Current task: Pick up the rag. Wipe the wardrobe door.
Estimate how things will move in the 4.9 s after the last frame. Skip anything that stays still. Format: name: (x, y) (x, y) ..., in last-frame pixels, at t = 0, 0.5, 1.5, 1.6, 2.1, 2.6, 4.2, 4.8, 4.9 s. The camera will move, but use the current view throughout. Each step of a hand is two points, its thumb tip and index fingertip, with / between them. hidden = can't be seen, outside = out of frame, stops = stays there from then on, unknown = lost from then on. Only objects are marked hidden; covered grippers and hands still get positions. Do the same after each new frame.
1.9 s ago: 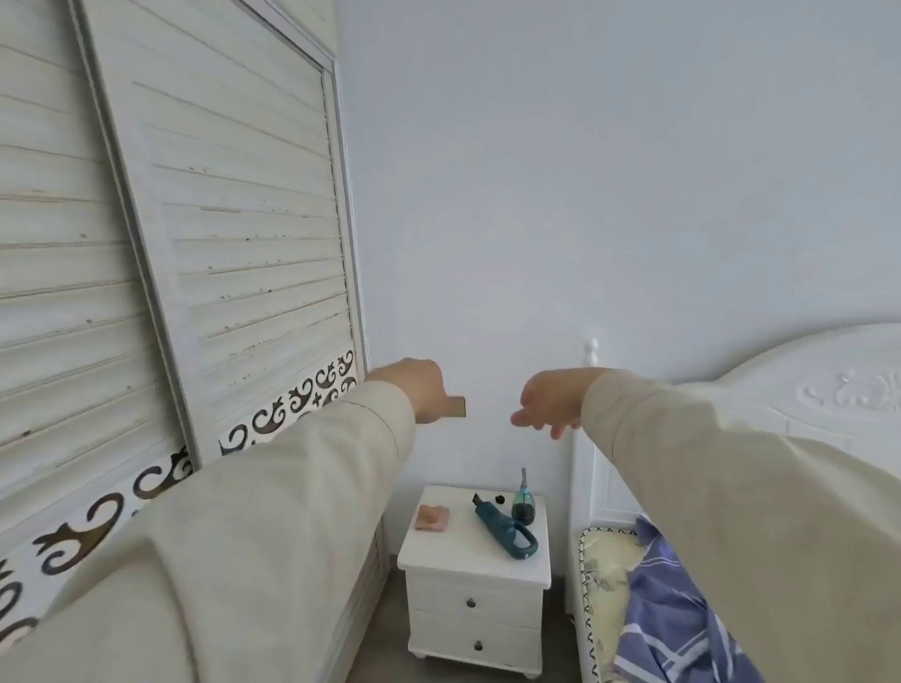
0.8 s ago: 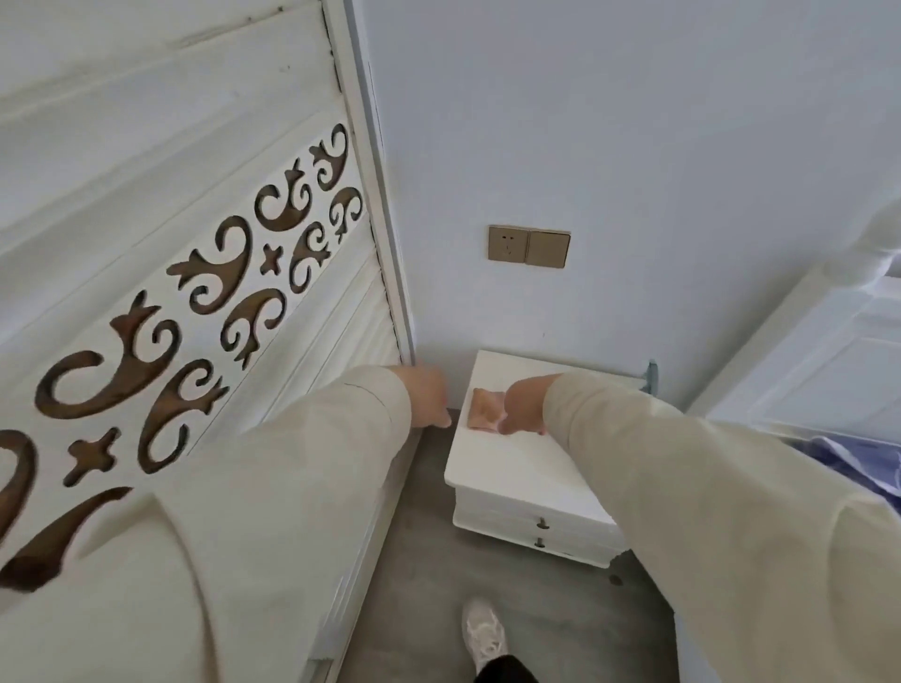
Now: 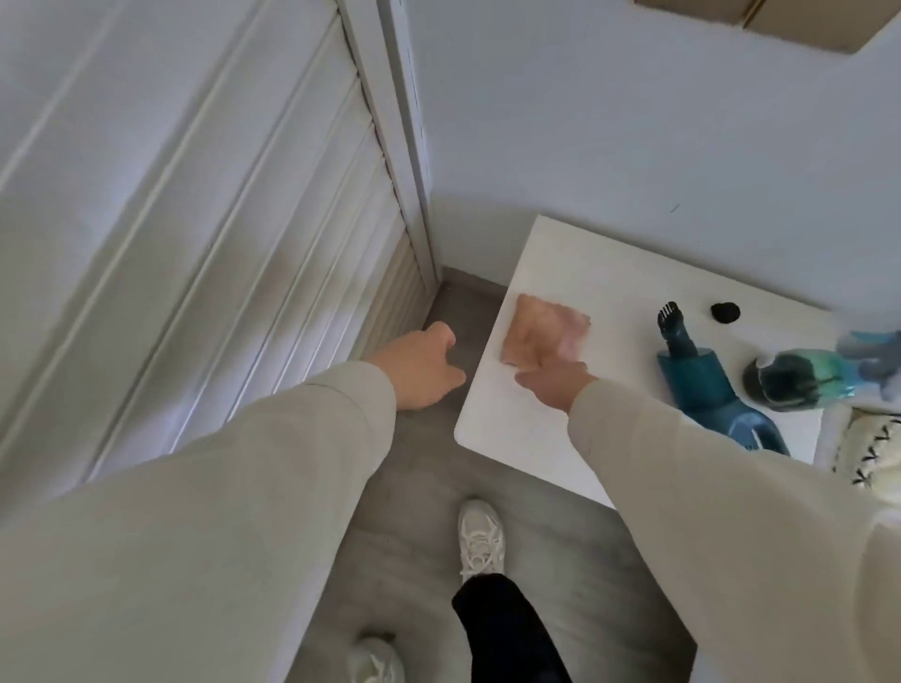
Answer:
pink and green rag: (543, 334) (538, 356) hidden hidden hidden hidden hidden hidden hidden
left hand: (464, 372)/(453, 339) (436, 336)/(412, 353) unknown
right hand: (520, 373)/(552, 352) (547, 324)/(544, 322) unknown

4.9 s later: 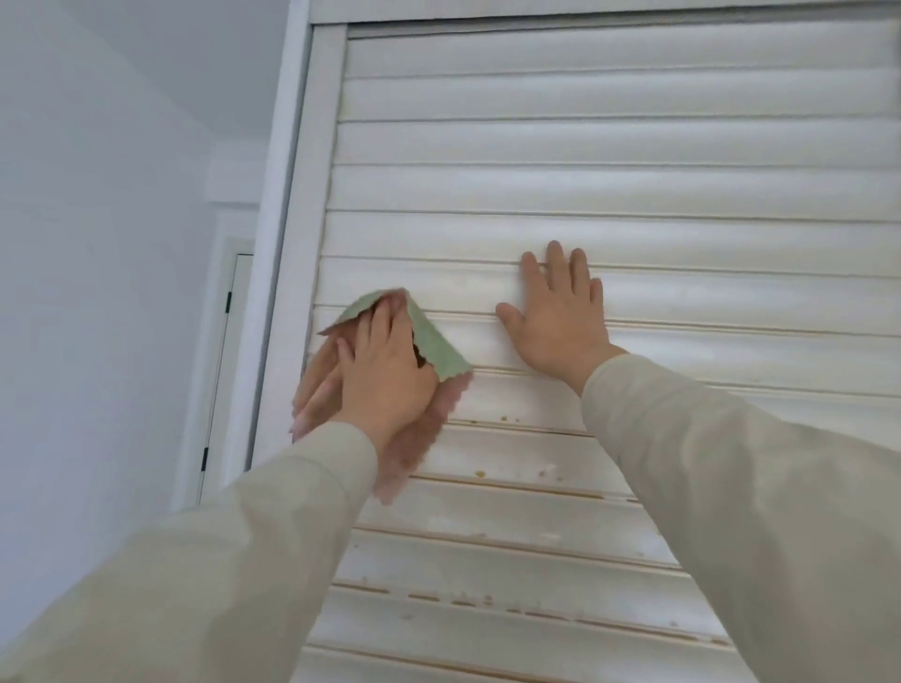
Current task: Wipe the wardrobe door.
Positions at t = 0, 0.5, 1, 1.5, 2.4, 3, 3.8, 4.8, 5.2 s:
pink and green rag: (391, 387) (368, 388) (370, 380) (373, 374) (353, 378) (380, 381) (555, 401) (668, 419) (724, 416)
left hand: (432, 355)/(399, 296) (411, 362)/(383, 300) (397, 344)/(374, 315) (402, 317)/(374, 305) (376, 330)/(348, 315) (421, 344)/(402, 317) (600, 362)/(589, 319) (714, 378)/(694, 320) (796, 401)/(792, 326)
right hand: (504, 303)/(532, 255) (491, 308)/(532, 255) (491, 310)/(527, 252) (522, 311)/(528, 251) (518, 319)/(528, 257) (556, 335)/(575, 262) (667, 374)/(669, 297) (892, 339)/outside outside

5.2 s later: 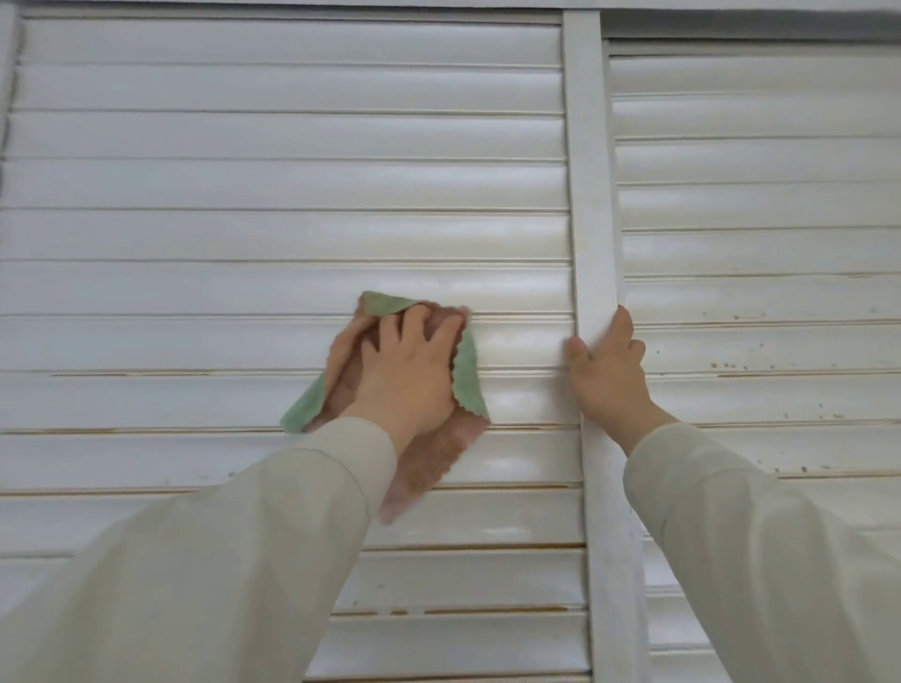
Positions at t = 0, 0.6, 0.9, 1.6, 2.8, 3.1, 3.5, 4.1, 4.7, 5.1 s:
pink and green rag: (401, 399) (458, 371) (508, 374) (516, 357) (353, 380) (496, 420) (450, 427) (465, 433) (343, 431) (160, 423)
left hand: (465, 379)/(461, 309) (494, 330)/(456, 276) (563, 361)/(574, 315) (577, 345)/(566, 281) (401, 356)/(390, 297) (522, 387)/(517, 399) (468, 403)/(455, 376) (483, 399)/(490, 368) (356, 393)/(367, 380) (237, 384)/(248, 384)
right hand: (574, 337)/(619, 310) (573, 341)/(619, 308) (558, 351)/(620, 308) (574, 357)/(619, 310) (572, 365)/(623, 314) (574, 365)/(627, 314) (575, 364)/(625, 313) (580, 366)/(631, 326) (355, 296)/(365, 240) (345, 313)/(383, 260)

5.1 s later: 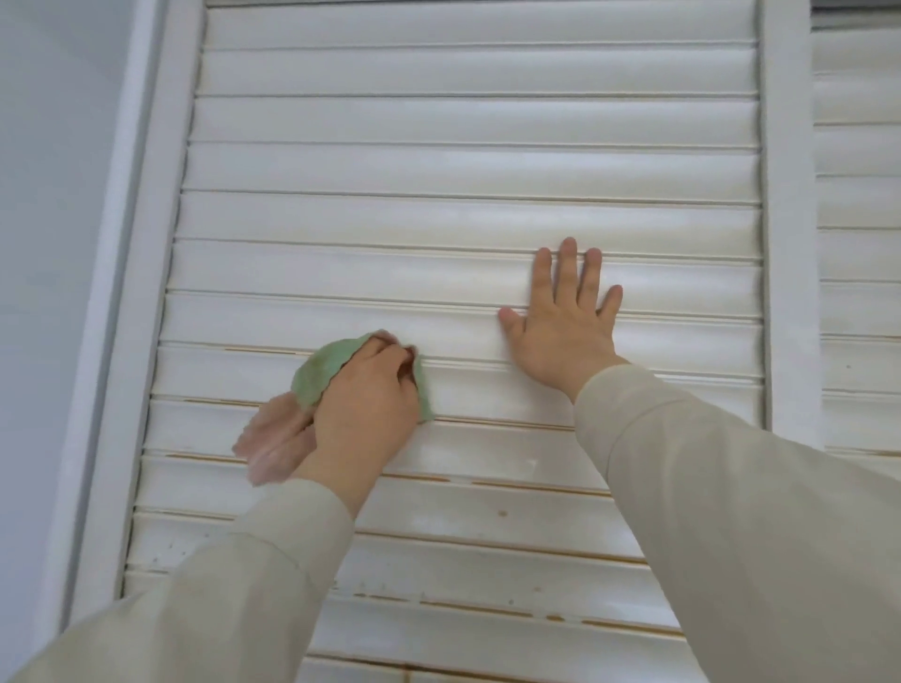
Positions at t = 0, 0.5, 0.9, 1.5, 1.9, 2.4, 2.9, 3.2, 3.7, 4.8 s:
pink and green rag: (331, 403) (327, 415) (315, 397) (276, 403) (170, 377) (213, 361) (331, 375) (228, 366) (161, 354) (407, 362)
left hand: (401, 370)/(406, 370) (330, 371)/(335, 360) (339, 364)/(350, 369) (318, 369)/(319, 364) (256, 343)/(255, 328) (327, 363)/(303, 309) (428, 385)/(415, 327) (303, 341)/(268, 304) (240, 343)/(207, 301) (467, 385)/(448, 313)
right hand: (508, 305)/(546, 251) (487, 297)/(548, 254) (385, 271)/(460, 240) (392, 279)/(456, 249) (393, 279)/(456, 248) (385, 282)/(450, 244) (448, 310)/(435, 271) (464, 318)/(437, 280) (403, 330)/(444, 280) (561, 338)/(564, 298)

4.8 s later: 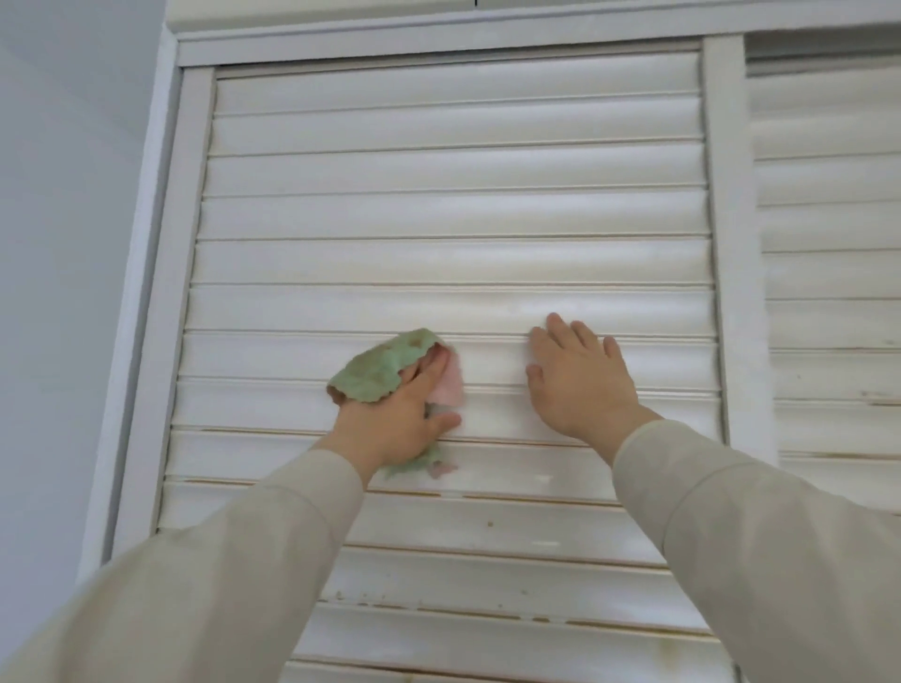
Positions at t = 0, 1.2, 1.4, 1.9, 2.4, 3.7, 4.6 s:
pink and green rag: (401, 389) (538, 405) (492, 406) (258, 425) (159, 447) (151, 523) (195, 543)
left hand: (456, 408)/(437, 343) (632, 453)/(619, 425) (563, 453)/(554, 382) (321, 435)/(311, 372) (268, 473)/(252, 399) (205, 418)/(225, 416) (200, 439)/(236, 422)
right hand: (537, 363)/(540, 326) (599, 378)/(614, 345) (571, 375)/(616, 337) (342, 394)/(360, 346) (235, 402)/(273, 349) (265, 428)/(267, 361) (282, 420)/(278, 359)

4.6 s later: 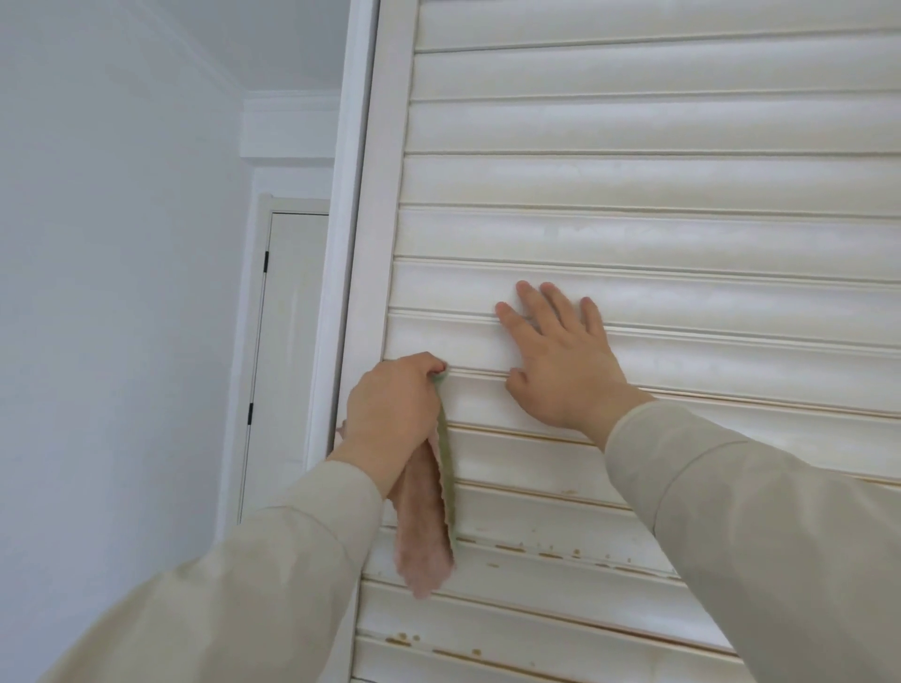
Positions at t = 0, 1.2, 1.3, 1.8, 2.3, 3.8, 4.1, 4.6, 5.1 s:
pink and green rag: (418, 486) (413, 481) (397, 493) (466, 478) (525, 497) (669, 507) (745, 513) (759, 452) (893, 560)
left hand: (415, 377)/(444, 362) (369, 380)/(388, 358) (399, 383)/(418, 360) (500, 375)/(512, 357) (532, 386)/(551, 368) (622, 393)/(636, 383) (781, 410)/(802, 386) (867, 408)/(869, 390) outside
right hand: (514, 362)/(507, 293) (576, 347)/(536, 289) (575, 349)/(535, 289) (582, 350)/(533, 293) (626, 362)/(630, 282) (769, 373)/(760, 297) (800, 366)/(759, 303) outside/(860, 335) outside

